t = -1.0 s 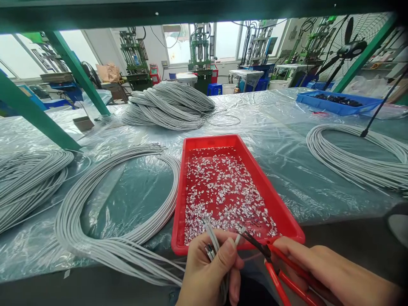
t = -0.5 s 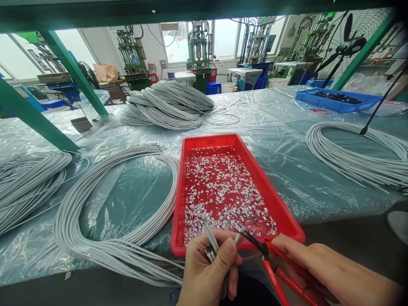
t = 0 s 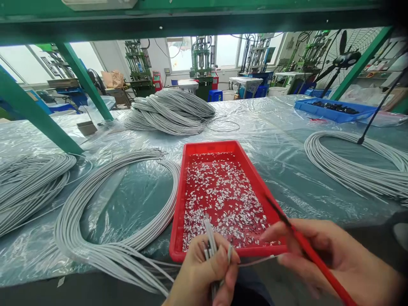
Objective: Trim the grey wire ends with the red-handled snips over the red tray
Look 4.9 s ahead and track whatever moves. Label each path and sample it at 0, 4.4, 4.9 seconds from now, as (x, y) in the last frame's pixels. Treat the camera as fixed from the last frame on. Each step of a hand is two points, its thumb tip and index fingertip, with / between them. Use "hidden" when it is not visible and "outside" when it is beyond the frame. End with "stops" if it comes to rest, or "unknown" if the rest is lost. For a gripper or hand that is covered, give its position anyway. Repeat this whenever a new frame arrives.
bunch of grey wires: (215, 251) (227, 262) (229, 260)
left hand: (222, 252)/(235, 269) (246, 252)/(235, 259) (248, 248)/(235, 257)

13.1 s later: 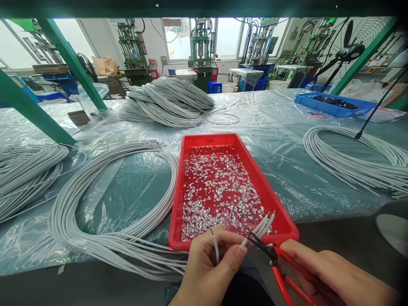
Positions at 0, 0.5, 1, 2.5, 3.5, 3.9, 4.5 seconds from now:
red-handled snips: hidden hidden (309, 246) (301, 247) (304, 261) (305, 270) (289, 256)
bunch of grey wires: (247, 241) (246, 240) (251, 244) (251, 251) (245, 247) (250, 246) (238, 243)
left hand: (247, 243)/(246, 248) (249, 240)/(239, 250) (251, 252)/(254, 265) (254, 272)/(269, 296) (239, 246)/(257, 264) (241, 248)/(252, 258) (230, 238)/(241, 255)

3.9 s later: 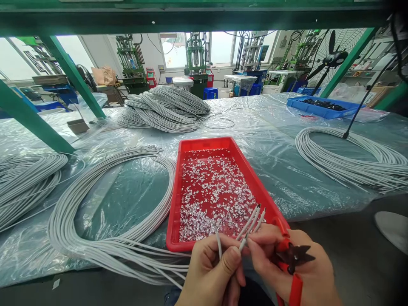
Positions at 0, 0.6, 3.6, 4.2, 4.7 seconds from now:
red-handled snips: (291, 261) (277, 249) hidden (265, 244) (261, 248)
bunch of grey wires: (242, 242) (231, 240) (237, 244) (230, 242) (228, 245)
left hand: (234, 245)/(244, 255) (223, 235)/(233, 251) (238, 246)/(234, 254) (227, 234)/(230, 242) (222, 242)/(216, 251)
right hand: (247, 239)/(246, 250) (242, 235)/(236, 231) unknown

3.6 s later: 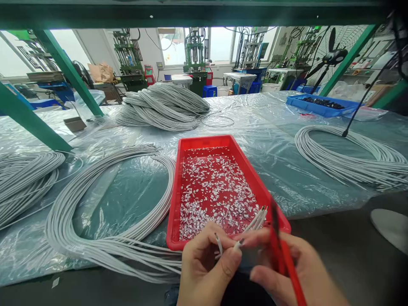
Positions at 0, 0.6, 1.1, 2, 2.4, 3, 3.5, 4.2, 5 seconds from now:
red-handled snips: hidden (267, 242) (263, 246) (262, 234) (272, 250) (259, 247) (271, 249) (260, 234) (275, 265)
bunch of grey wires: (239, 242) (232, 240) (230, 244) (236, 243) (233, 250) (234, 263) (229, 250) (236, 240) (230, 253)
left hand: (241, 244)/(236, 253) (229, 233)/(233, 241) (224, 241)/(218, 249) (245, 243)/(223, 245) (235, 254)/(237, 249) (236, 265)/(222, 271) (226, 246)/(221, 257) (228, 232)/(226, 243) (223, 247)/(223, 260)

